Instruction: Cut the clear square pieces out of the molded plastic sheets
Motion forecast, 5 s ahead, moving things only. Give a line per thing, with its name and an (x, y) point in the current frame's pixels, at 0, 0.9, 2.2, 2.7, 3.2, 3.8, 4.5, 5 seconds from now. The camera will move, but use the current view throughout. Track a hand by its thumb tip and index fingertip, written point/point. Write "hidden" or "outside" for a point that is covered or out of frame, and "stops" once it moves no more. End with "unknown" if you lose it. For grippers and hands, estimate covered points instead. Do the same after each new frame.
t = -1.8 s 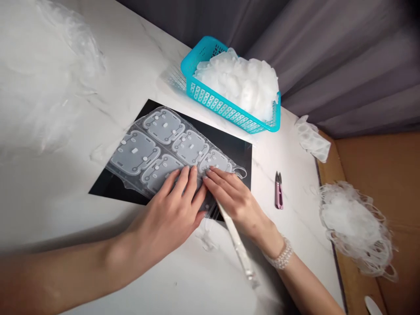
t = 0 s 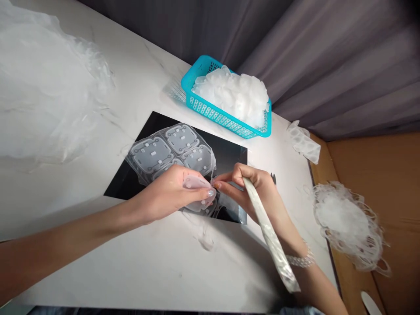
white-handled craft knife: (269, 233) (286, 234) (256, 238) (296, 210) (244, 110) (246, 182) (272, 163) (233, 161)
clear molded plastic sheet: (174, 164) (174, 164) (174, 164) (174, 164) (174, 164) (172, 177) (171, 173) (174, 167)
clear square plastic piece: (199, 192) (199, 191) (194, 173) (221, 162) (244, 63) hidden hidden hidden
left hand: (215, 189)/(213, 201) (215, 185)/(223, 167) (193, 155)/(201, 155) (190, 149)/(196, 158) (182, 145)/(191, 150) (169, 138)/(174, 130) (185, 170)/(192, 162) (179, 177)/(189, 166)
right hand: (215, 184)/(242, 189) (222, 190)/(261, 209) (218, 189)/(244, 202) (236, 163)/(260, 181) (248, 81)/(241, 82) (233, 171)/(249, 176) (232, 149)/(217, 152) (199, 160)/(198, 162)

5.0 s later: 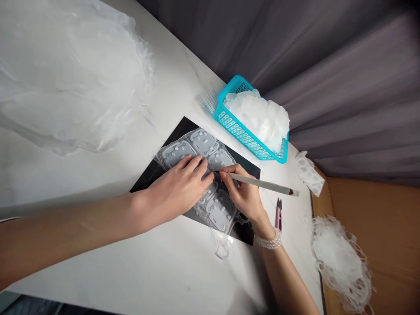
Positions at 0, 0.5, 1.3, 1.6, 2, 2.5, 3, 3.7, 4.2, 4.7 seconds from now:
white-handled craft knife: (258, 183) (262, 199) (238, 209) (226, 212) (277, 179) (343, 215) (314, 194) (311, 191) (311, 148) (239, 161)
clear square plastic piece: (222, 161) (222, 161) (222, 161) (226, 161) (229, 162) (289, 186) (264, 188) (255, 180) (278, 119) hidden
left hand: (201, 185)/(210, 176) (200, 186)/(210, 180) (206, 188)/(209, 174) (205, 189)/(208, 173) (200, 200)/(209, 180) (202, 192)/(209, 179) (213, 174)/(226, 165) (216, 174)/(227, 178) (194, 183)/(206, 177) (190, 179)/(193, 154)
right hand: (223, 174)/(220, 174) (224, 180)/(222, 181) (219, 181)/(211, 174) (217, 181)/(207, 170) (246, 169)/(239, 162) (321, 196)/(320, 191) (299, 183)/(285, 177) (293, 177)/(285, 170) (290, 122)/(291, 111) (201, 150)/(198, 151)

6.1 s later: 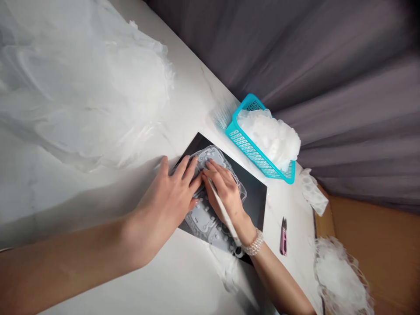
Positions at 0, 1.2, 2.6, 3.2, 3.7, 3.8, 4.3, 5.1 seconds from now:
white-handled craft knife: (223, 210) (319, 214) outside (357, 214) (264, 272) (272, 262) (325, 225) (286, 256)
clear molded plastic sheet: (209, 201) (220, 206) (220, 206) (221, 208) (208, 207) (211, 205) (215, 198) (204, 200)
clear square plastic piece: (211, 163) (260, 200) (314, 172) hidden hidden hidden hidden hidden
clear square plastic piece: (227, 233) (227, 233) (227, 233) (227, 233) (227, 233) (227, 233) (244, 195) (236, 195)
clear square plastic piece: hidden hidden (213, 215) (213, 215) (213, 215) (213, 215) (224, 206) (225, 215)
left hand: (194, 193)/(200, 173) (238, 196)/(240, 188) (229, 179)/(229, 178) (215, 166)/(219, 163) (231, 183)/(223, 177) (233, 175)/(220, 176) (210, 167)/(203, 162) (230, 173)/(229, 173)
right hand: (207, 179)/(201, 173) (302, 198)/(298, 189) (369, 191)/(373, 176) (333, 177)/(320, 164) (256, 239)/(266, 253) (265, 228)/(273, 243) (300, 206)/(273, 194) (258, 222)/(248, 212)

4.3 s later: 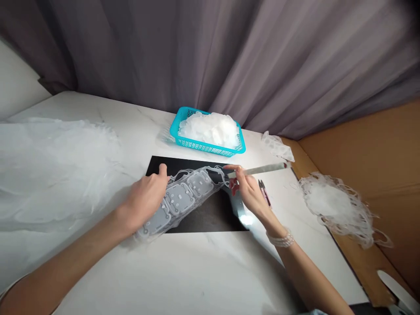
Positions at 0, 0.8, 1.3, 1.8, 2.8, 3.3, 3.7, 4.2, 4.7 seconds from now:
white-handled craft knife: (259, 171) (246, 208) (241, 196) (222, 198) (209, 227) (251, 179) (295, 188) (249, 173) (271, 165)
clear molded plastic sheet: (180, 198) (181, 204) (181, 197) (179, 192) (182, 190) (180, 191) (172, 200) (164, 204) (164, 204)
clear square plastic piece: (200, 183) (201, 186) (201, 186) (201, 186) (200, 184) (216, 182) (262, 182) (225, 182) (232, 170)
left hand: (167, 177)/(163, 177) (191, 172)/(191, 173) (180, 178)/(182, 178) (181, 208)/(195, 196) (183, 211)/(191, 198) (184, 208)/(195, 194) (176, 208)/(193, 201) (197, 185)/(217, 189) (198, 175)/(210, 182)
right hand: (236, 167)/(224, 170) (220, 196)/(212, 193) (213, 189)/(209, 185) (198, 194)/(195, 195) (197, 203)/(188, 194) (233, 176)/(229, 174) (280, 178)/(277, 175) (243, 167)/(242, 163) (258, 155)/(250, 152)

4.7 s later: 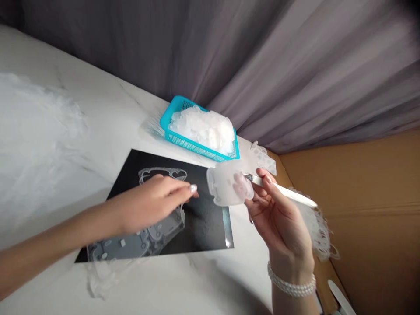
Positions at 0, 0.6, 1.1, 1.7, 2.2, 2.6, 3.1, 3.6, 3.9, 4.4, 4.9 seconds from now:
white-handled craft knife: (281, 190) (275, 153) (285, 216) (238, 235) (211, 238) (206, 241) (203, 253) (197, 269) (190, 267) (262, 191) (254, 201)
clear molded plastic sheet: (141, 227) (143, 223) (163, 223) (167, 216) (167, 202) (164, 203) (167, 202) (168, 202) (170, 199) (165, 210) (159, 214)
clear square plastic piece: (164, 229) (166, 223) (167, 220) (179, 203) (173, 202) (173, 202) (173, 202) (173, 202) (173, 201) (218, 189) (221, 202)
left hand: (193, 187)/(203, 194) (209, 198)/(214, 200) (213, 181)/(236, 192) (199, 173)/(209, 175) (160, 252)/(171, 223) (157, 254)/(165, 222) (157, 254)/(165, 222) (156, 254)/(164, 222) (158, 249)/(162, 221) (157, 252)/(168, 219) (159, 243)/(173, 223)
right hand: (267, 175)/(257, 169) (249, 133)/(242, 124) (257, 186)/(248, 173) (203, 216)/(196, 206) (178, 223)/(173, 222) (173, 223)/(169, 224) (175, 226)/(169, 229) (173, 229)/(163, 231) (171, 230)/(160, 223) (231, 189)/(228, 183) (244, 193)/(241, 187)

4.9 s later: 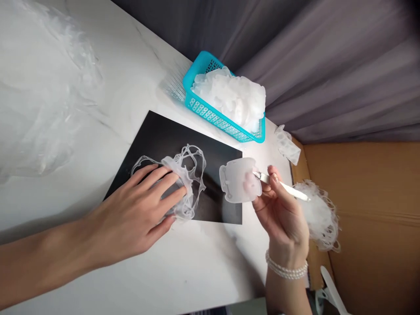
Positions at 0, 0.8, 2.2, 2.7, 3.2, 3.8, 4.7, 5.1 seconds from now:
white-handled craft knife: (282, 186) (274, 185) (300, 199) (267, 197) (208, 218) (189, 241) (191, 241) (187, 240)
clear molded plastic sheet: (176, 181) (177, 181) (191, 176) (191, 172) (181, 169) (175, 170) stops
clear square plastic piece: (240, 180) (224, 181) hidden hidden hidden hidden hidden hidden
left hand: (175, 207)/(189, 191) (180, 185)/(211, 175) (168, 209)/(177, 198) (149, 183)/(168, 175) (137, 208)/(155, 192) (127, 212)/(152, 196) (135, 209)/(155, 190) (131, 209)/(150, 190)
right hand: (272, 175)/(268, 169) (267, 176)/(264, 168) (282, 167)/(270, 155) (239, 168)/(234, 146) (170, 197)/(164, 193) (167, 202)/(155, 200) (168, 207)/(154, 204) (164, 202)/(151, 200)

